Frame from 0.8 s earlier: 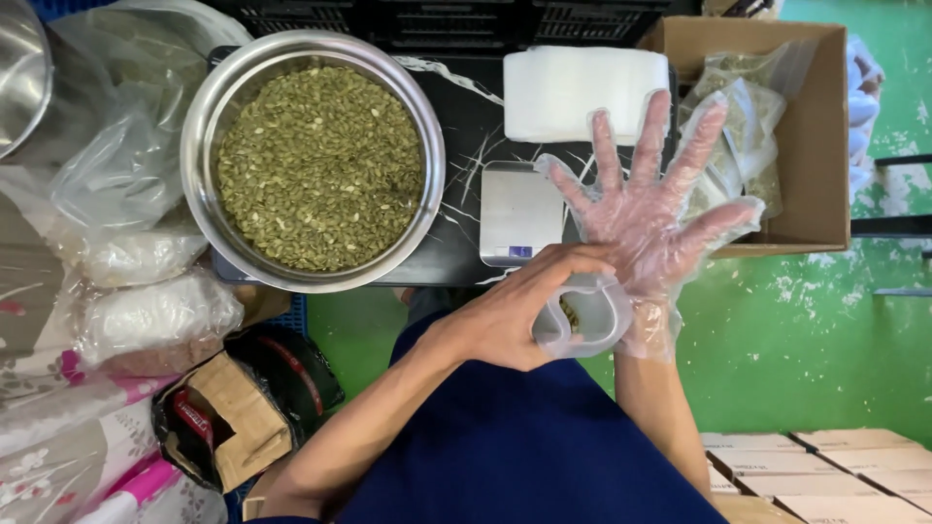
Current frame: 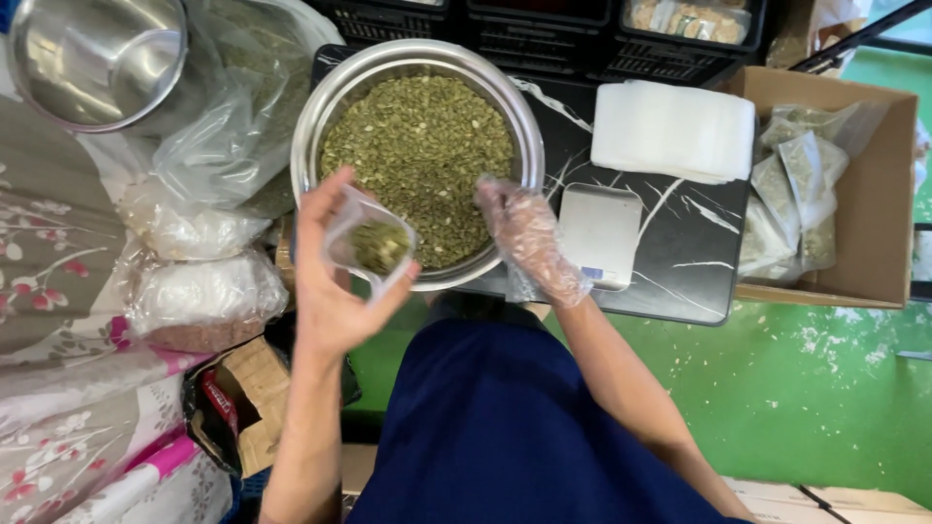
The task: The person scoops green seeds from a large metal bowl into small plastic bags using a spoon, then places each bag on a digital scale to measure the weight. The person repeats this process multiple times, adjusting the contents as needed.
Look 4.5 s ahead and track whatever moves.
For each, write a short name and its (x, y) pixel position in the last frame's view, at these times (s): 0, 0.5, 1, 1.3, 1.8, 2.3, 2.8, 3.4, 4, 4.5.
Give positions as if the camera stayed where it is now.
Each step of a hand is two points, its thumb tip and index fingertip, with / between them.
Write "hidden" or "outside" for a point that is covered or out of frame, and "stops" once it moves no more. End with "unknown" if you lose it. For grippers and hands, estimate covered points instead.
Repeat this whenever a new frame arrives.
small clear plastic bag: (370, 243) (281, 197) (324, 159) (376, 141) (365, 126) (369, 174) (647, 230) (665, 230) stops
metal spoon: hidden (486, 175) (507, 144) (470, 139) (510, 148) (503, 143) (518, 153) stops
left hand: (419, 266)/(349, 175) (324, 206)/(252, 141) (370, 196)/(305, 104) (402, 181)/(365, 79) (413, 142)/(327, 64) (416, 201)/(347, 97) (666, 265)/(661, 171) (539, 222)/(496, 138) (555, 229)/(490, 138) (652, 319)/(628, 178)
right hand: (493, 192)/(485, 184) (509, 149)/(489, 167) (599, 95)/(541, 135) (629, 90)/(562, 129) (570, 122)/(536, 152) (508, 143)/(518, 141) (668, 259)/(676, 227) (779, 244)/(798, 210) (797, 240)/(799, 213) (792, 240)/(792, 217)

